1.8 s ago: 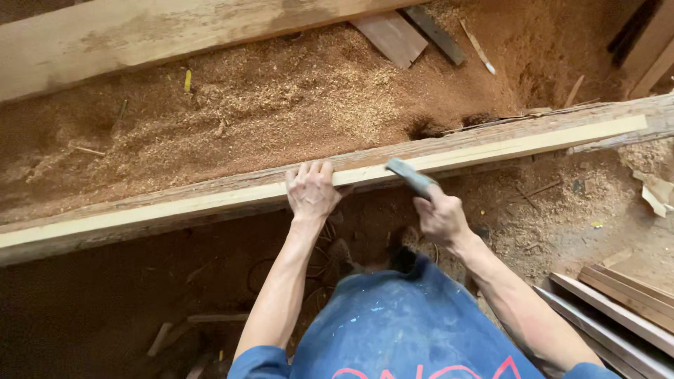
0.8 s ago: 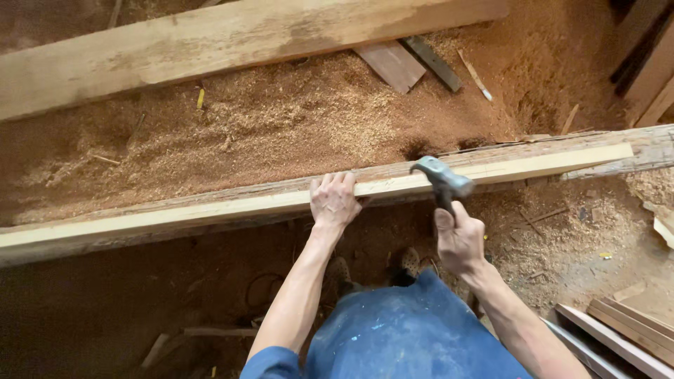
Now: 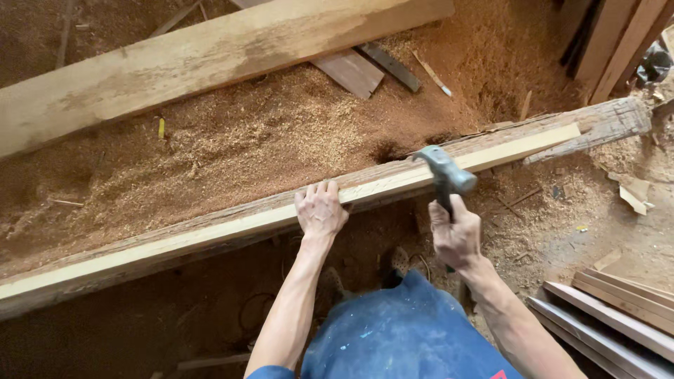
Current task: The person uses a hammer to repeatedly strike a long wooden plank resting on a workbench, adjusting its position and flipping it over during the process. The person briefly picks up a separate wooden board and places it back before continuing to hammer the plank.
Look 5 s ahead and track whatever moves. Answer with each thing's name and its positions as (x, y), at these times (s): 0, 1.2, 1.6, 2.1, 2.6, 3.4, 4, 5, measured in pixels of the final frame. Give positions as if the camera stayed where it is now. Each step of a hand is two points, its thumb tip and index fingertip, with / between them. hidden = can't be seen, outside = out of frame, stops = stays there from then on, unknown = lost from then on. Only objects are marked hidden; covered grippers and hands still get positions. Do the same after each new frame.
claw hammer with black handle: (445, 192) (495, 184) (501, 180) (544, 171) (567, 174) (596, 163) (569, 162) (464, 175)
long narrow pale wooden plank: (221, 232) (253, 228) (269, 227) (276, 217) (274, 221) (329, 200) (318, 207) (224, 225)
left hand: (335, 204)/(334, 193) (403, 198)/(394, 180) (427, 186)/(426, 168) (425, 179)/(423, 167) (437, 179)/(434, 167) (449, 173)/(436, 164) (436, 180)/(437, 171) (350, 195)/(351, 185)
right hand: (431, 210)/(434, 216) (493, 203)/(488, 213) (503, 197)/(499, 208) (543, 190)/(532, 200) (549, 187)/(535, 196) (584, 175)/(570, 189) (569, 175)/(559, 190) (470, 196)/(454, 201)

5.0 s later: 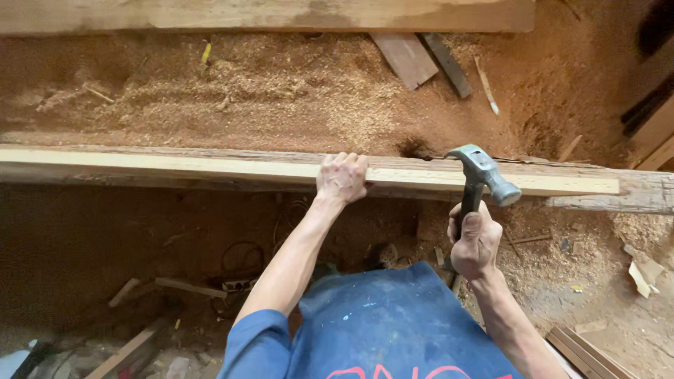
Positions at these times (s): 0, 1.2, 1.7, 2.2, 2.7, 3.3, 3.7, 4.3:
claw hammer with black handle: (473, 195) (283, 166) (255, 168) (222, 169) (182, 168) (113, 160) (86, 166) (40, 169)
long narrow pale wooden plank: (226, 167) (171, 146) (143, 150) (150, 151) (133, 151) (109, 152) (92, 156) (76, 150)
left hand: (356, 179)/(360, 170) (232, 154)/(233, 145) (193, 149)/(190, 142) (137, 151)/(137, 147) (131, 150)/(130, 145) (97, 154)/(93, 149) (66, 152)/(62, 144) (30, 150)/(29, 148)
right hand: (471, 217)/(454, 218) (284, 180)/(299, 192) (254, 176)/(268, 185) (212, 184)/(228, 199) (170, 181)/(188, 192) (87, 184)/(116, 185) (62, 183)/(88, 194) (23, 179)/(52, 185)

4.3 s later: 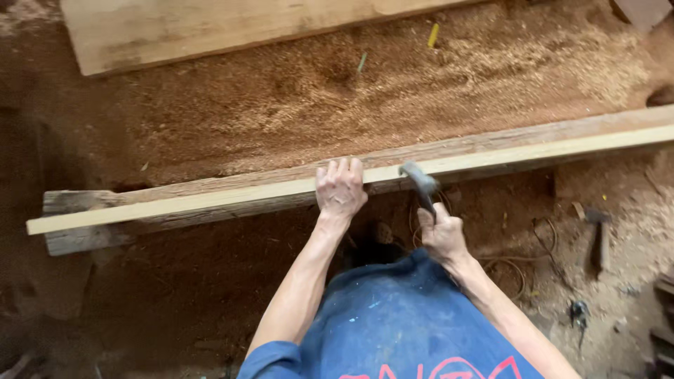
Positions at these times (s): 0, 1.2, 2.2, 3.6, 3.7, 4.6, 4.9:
claw hammer with black handle: (424, 195) (350, 205) (280, 214) (170, 238) (163, 228) (97, 236) (90, 247)
long narrow pale wooden plank: (427, 168) (351, 182) (317, 189) (247, 216) (235, 219) (184, 226) (180, 233)
left hand: (347, 176)/(352, 174) (232, 199)/(228, 197) (204, 196)/(209, 194) (139, 222)/(130, 211) (141, 224)/(113, 211) (104, 236)/(47, 229) (108, 237)/(53, 228)
right hand: (428, 208)/(430, 209) (328, 232)/(333, 237) (256, 233)/(270, 230) (164, 252)/(185, 256) (161, 253)/(182, 259) (95, 259)/(119, 262) (85, 261)/(111, 262)

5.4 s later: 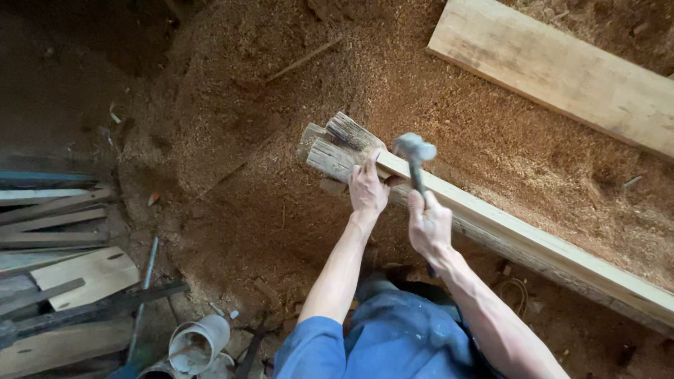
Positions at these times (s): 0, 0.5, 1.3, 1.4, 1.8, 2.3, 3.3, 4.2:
claw hammer with black handle: (416, 176) (442, 178) (566, 282) (606, 310) (618, 310) (650, 332) outside outside
long narrow pale wooden plank: (553, 246) (555, 241) (660, 301) (666, 305) (671, 305) outside outside outside
left hand: (392, 185)/(377, 150) (387, 182)/(374, 147) (460, 216)/(467, 178) (480, 229)/(493, 195) (536, 259)/(562, 239) (557, 266)/(574, 245) (619, 305)/(651, 288) outside
right hand: (413, 198)/(413, 206) (435, 197)/(433, 191) (564, 297)/(550, 293) (600, 322)/(576, 317) (613, 328)/(600, 330) (643, 346)/(622, 348) outside outside

